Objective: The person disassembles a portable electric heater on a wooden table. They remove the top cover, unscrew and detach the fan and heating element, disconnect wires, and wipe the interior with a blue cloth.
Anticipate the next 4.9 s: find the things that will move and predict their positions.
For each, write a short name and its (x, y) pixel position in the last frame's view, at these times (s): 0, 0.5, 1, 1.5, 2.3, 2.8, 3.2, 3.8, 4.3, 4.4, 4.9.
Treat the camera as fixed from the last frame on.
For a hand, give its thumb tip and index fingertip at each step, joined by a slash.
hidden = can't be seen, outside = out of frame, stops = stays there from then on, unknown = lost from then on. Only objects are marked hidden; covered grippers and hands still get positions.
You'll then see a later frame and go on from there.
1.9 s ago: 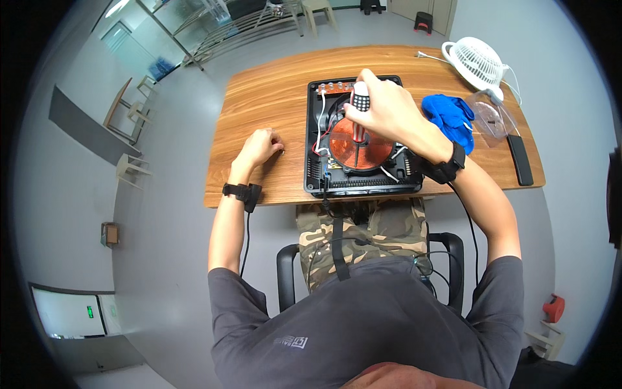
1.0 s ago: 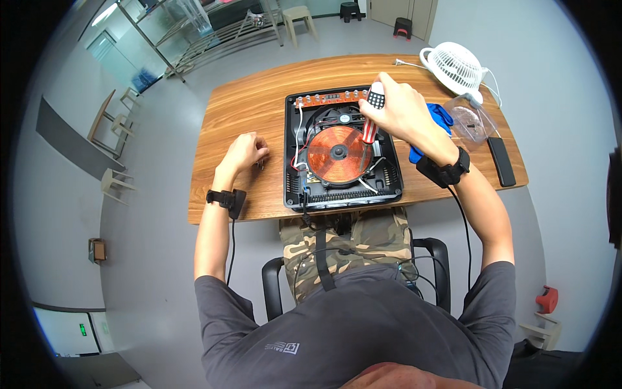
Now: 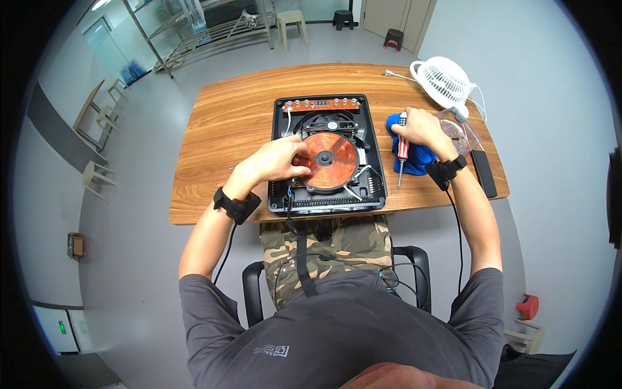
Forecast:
screwdriver with stars-and-stripes handle: (403, 149) (393, 152) (390, 157) (388, 156) (388, 156) (388, 156) (388, 156) (389, 157) (396, 150) (405, 144) (305, 123)
round copper heating coil: (325, 159) (325, 159) (325, 159) (326, 159) (327, 159) (331, 126) stops
left hand: (307, 172)/(307, 157) (310, 188)/(315, 154) (309, 195)/(313, 153) (310, 198)/(312, 150) (302, 191)/(303, 149) (306, 155)/(305, 115) (306, 155)/(308, 120) (295, 148)/(298, 129) (289, 135)/(292, 124) (294, 134)/(298, 124) (317, 154)/(319, 138)
right hand: (395, 126)/(409, 123) (385, 136)/(398, 124) (380, 140)/(396, 130) (365, 141)/(375, 128) (341, 150)/(353, 140) (344, 118)/(357, 109) (344, 122)/(358, 117) (379, 134)/(387, 132) (391, 130)/(401, 127) (404, 120)/(414, 119) (309, 106)/(324, 93)

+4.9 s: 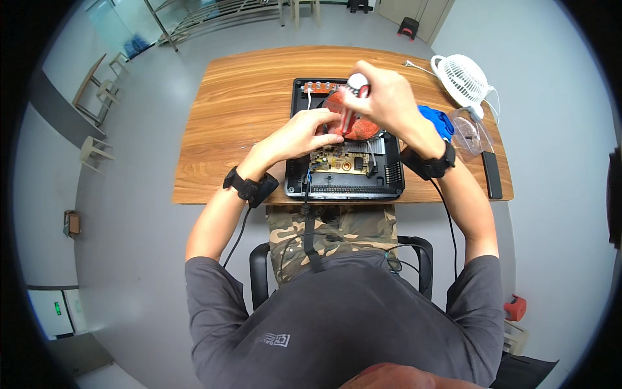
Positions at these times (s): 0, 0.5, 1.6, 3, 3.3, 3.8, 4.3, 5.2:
screwdriver with stars-and-stripes handle: (350, 113) (318, 110) (315, 115) (317, 117) (315, 115) (317, 112) (312, 113) (311, 111)
left hand: (340, 139)/(343, 123) (316, 132)/(317, 123) (314, 135)/(318, 125) (304, 127)/(305, 116) (311, 128)/(308, 117) (311, 129)/(310, 116) (311, 132)/(308, 118) (311, 126)/(309, 112)
right hand: (340, 91)/(355, 80) (303, 104)/(314, 85) (303, 110)/(310, 90) (295, 115)/(304, 98) (295, 111)/(307, 96) (297, 109)/(310, 101) (297, 108)/(308, 98) (294, 116)/(308, 98)

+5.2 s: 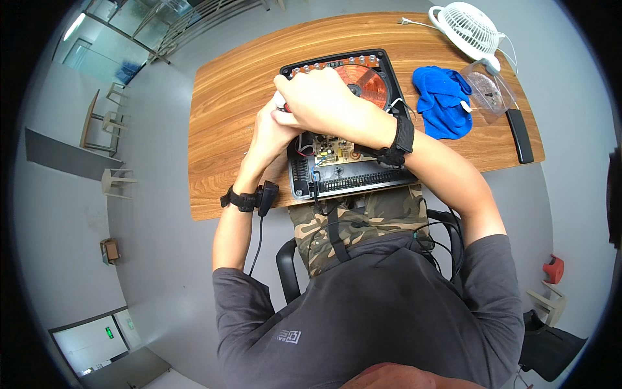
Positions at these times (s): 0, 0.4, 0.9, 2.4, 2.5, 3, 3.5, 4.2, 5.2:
screwdriver with stars-and-stripes handle: (287, 113) (289, 113) (293, 106) (298, 101) (300, 100) (293, 91) (271, 104) (314, 122) (305, 143)
left hand: (305, 118)/(300, 103) (308, 125)/(300, 107) (306, 122)/(300, 107) (305, 139)/(304, 131) (308, 140)/(306, 133) (281, 127)/(277, 122) (264, 128)/(260, 127) (247, 142)/(247, 138) (297, 154)/(300, 143)
right hand: (280, 114)/(291, 90) (282, 111)/(290, 84) (283, 110)/(292, 81) (289, 100)/(302, 78) (290, 100)/(303, 77) (272, 90)/(293, 63) (265, 90)/(287, 65) (299, 114)/(316, 87) (293, 146)/(301, 115)

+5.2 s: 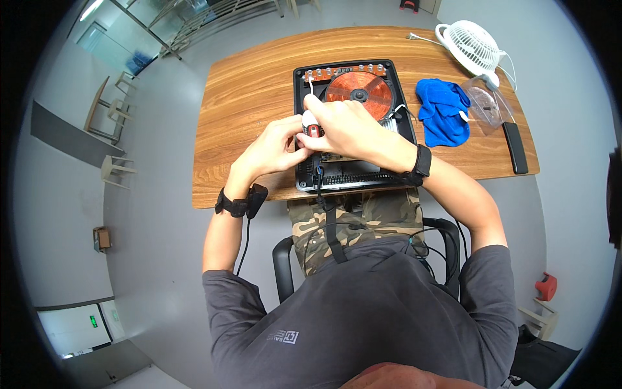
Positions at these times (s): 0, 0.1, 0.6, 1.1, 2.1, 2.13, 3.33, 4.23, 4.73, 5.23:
screwdriver with stars-and-stripes handle: (314, 136) (314, 136) (314, 135) (314, 135) (315, 137) (315, 137) (307, 133) (300, 134) stops
right hand: (302, 138)/(312, 111) (301, 138)/(311, 111) (300, 137)/(313, 111) (301, 138)/(312, 111) (301, 142)/(312, 119) (301, 142)/(313, 119) (295, 131)/(299, 114) (298, 125)/(302, 110) (298, 122)/(308, 115) (290, 122)/(304, 114)

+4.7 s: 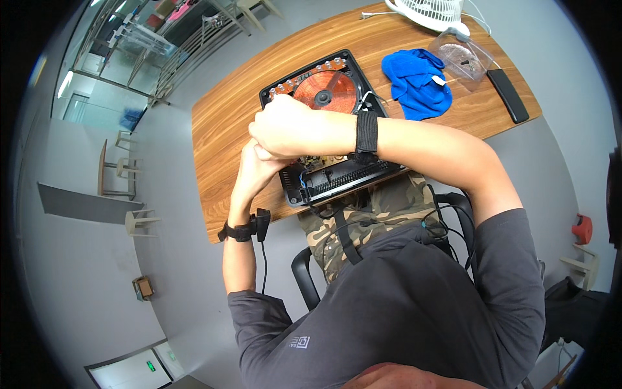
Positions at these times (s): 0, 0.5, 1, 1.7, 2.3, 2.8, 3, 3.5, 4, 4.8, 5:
screwdriver with stars-and-stripes handle: (272, 157) (271, 158) (270, 158) (274, 153) (272, 152) (282, 140) (316, 94) (405, 84) (396, 96) (401, 101) (402, 100)
left hand: (291, 159)/(285, 146) (294, 158)/(285, 145) (289, 159)/(282, 146) (291, 161)/(287, 148) (290, 160)/(287, 155) (290, 174)/(292, 166) (297, 177)/(301, 168) (299, 176)/(302, 170) (303, 176)/(303, 167) (308, 176)/(306, 167) (308, 173)/(305, 165)
right hand: (268, 147)/(276, 136) (260, 150)/(271, 137) (266, 151)/(264, 132) (266, 154)/(264, 131) (266, 152)/(262, 129) (263, 125)/(267, 107) (296, 82)/(308, 71) (391, 69)/(405, 60) (377, 86)/(393, 72) (381, 89)/(386, 75) (385, 86)/(385, 74)

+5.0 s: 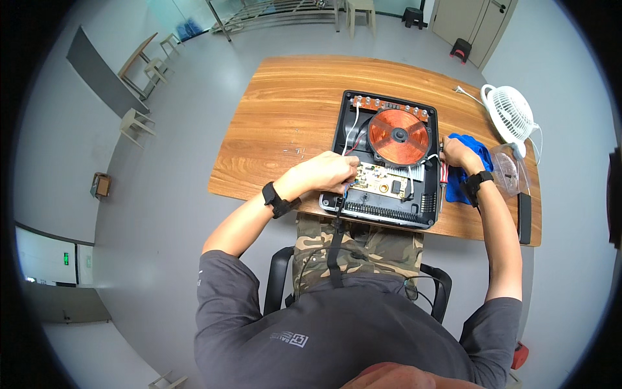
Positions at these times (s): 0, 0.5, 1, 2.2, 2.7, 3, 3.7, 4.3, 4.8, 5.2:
left hand: (345, 186)/(347, 178) (343, 185)/(345, 179) (344, 187)/(346, 179) (339, 189)/(348, 180) (340, 188)/(344, 179) (342, 188)/(344, 180) (287, 152)/(283, 150) (287, 157)/(282, 153) (318, 155)/(317, 150) (344, 173)/(345, 166)
right hand: (439, 155)/(444, 145) (435, 153)/(443, 148) (439, 154)/(445, 147) (437, 155)/(442, 145) (437, 153)/(443, 147) (434, 154)/(443, 148) (433, 154)/(440, 151) (434, 147)/(446, 148) (435, 126)/(446, 129) (409, 129)/(419, 113)

